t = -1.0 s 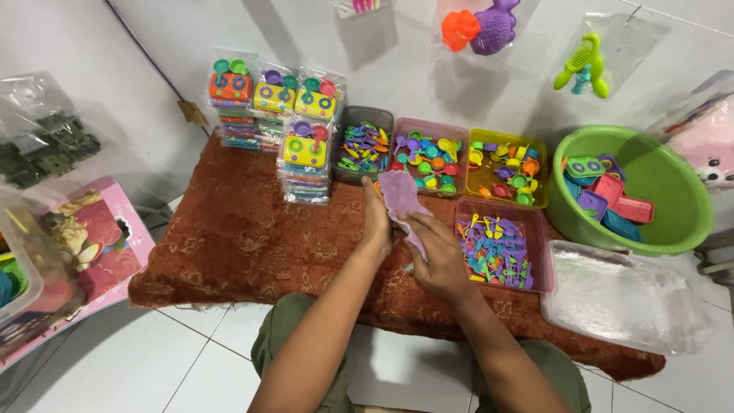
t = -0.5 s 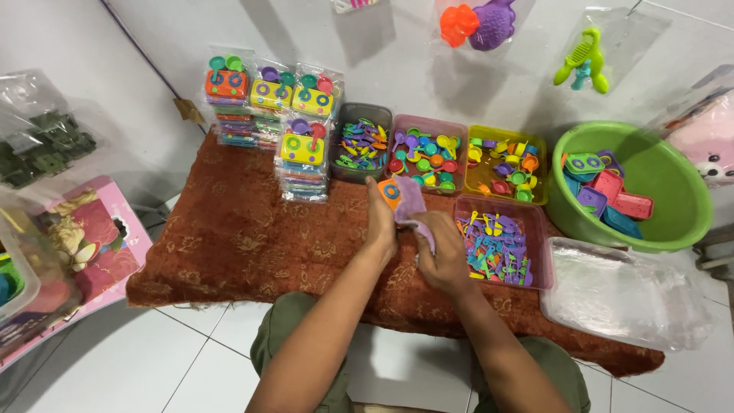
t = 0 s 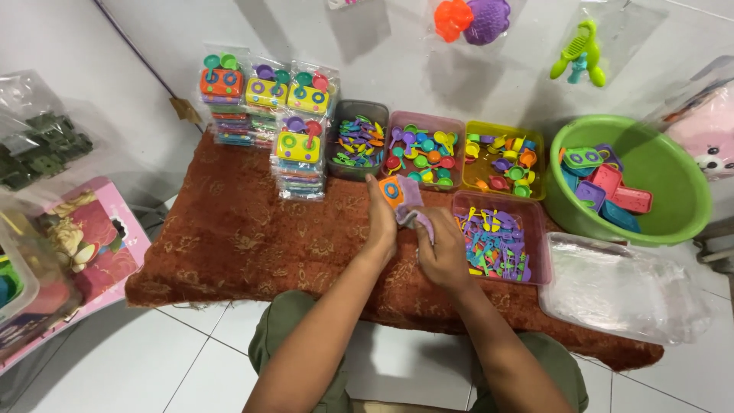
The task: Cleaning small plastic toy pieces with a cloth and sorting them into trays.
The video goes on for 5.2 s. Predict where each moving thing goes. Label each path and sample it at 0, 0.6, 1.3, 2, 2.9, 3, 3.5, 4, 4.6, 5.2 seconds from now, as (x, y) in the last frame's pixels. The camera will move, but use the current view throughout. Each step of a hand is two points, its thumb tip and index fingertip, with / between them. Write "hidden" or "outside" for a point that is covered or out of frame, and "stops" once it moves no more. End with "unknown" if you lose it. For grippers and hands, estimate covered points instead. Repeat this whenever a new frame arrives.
orange toy stove: (392, 195) (402, 226) (402, 222) (411, 227) (425, 214) (419, 212) (430, 205) (417, 201) (421, 228) (423, 218)
lilac and grey cleaning cloth: (413, 209) (413, 205) (413, 199) (419, 208) (434, 203) (425, 209) (437, 213) (447, 206) (433, 207) (433, 207)
left hand: (368, 174)/(397, 187) (389, 168)/(401, 177) (387, 175)/(404, 183) (415, 195)/(428, 209) (423, 195)/(429, 194) (414, 190)/(422, 199) (423, 196)/(428, 194) (435, 192)/(405, 177) (416, 187)/(425, 181) (417, 189)/(424, 175)
right hand: (417, 222)/(408, 216) (408, 225)/(401, 207) (408, 228)/(402, 198) (416, 224)/(416, 188) (434, 215)/(426, 192) (426, 226)/(419, 198) (426, 223)/(425, 213) (438, 211)/(445, 188) (429, 217)/(417, 196) (436, 226)/(417, 218)

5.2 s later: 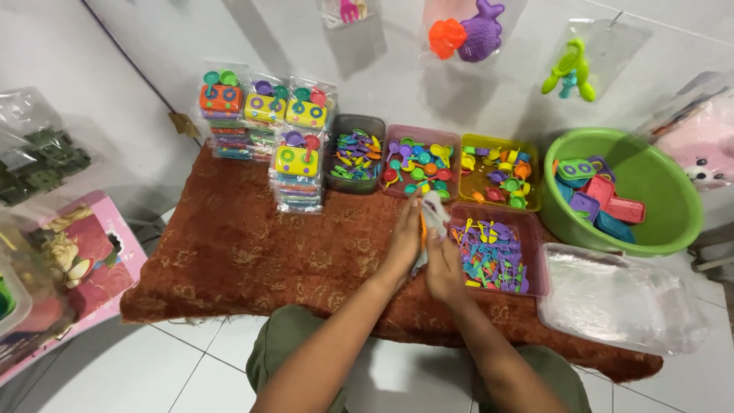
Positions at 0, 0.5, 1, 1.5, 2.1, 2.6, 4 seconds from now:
orange toy stove: (423, 229) (438, 234) (441, 222) (431, 234) (402, 206) (405, 206) (417, 260)
lilac and grey cleaning cloth: (434, 219) (450, 215) (444, 200) (443, 204) (425, 217) (423, 209) (382, 223)
left hand: (418, 201)/(424, 188) (449, 221)/(444, 188) (451, 237)/(447, 186) (433, 213)/(437, 199) (377, 186)/(400, 178) (398, 205)/(413, 200) (394, 215)/(394, 207)
right hand: (436, 237)/(418, 229) (456, 222)/(430, 230) (460, 218)/(444, 243) (440, 225)/(424, 221) (416, 237)/(411, 211) (415, 237)/(407, 216) (513, 200)/(511, 201)

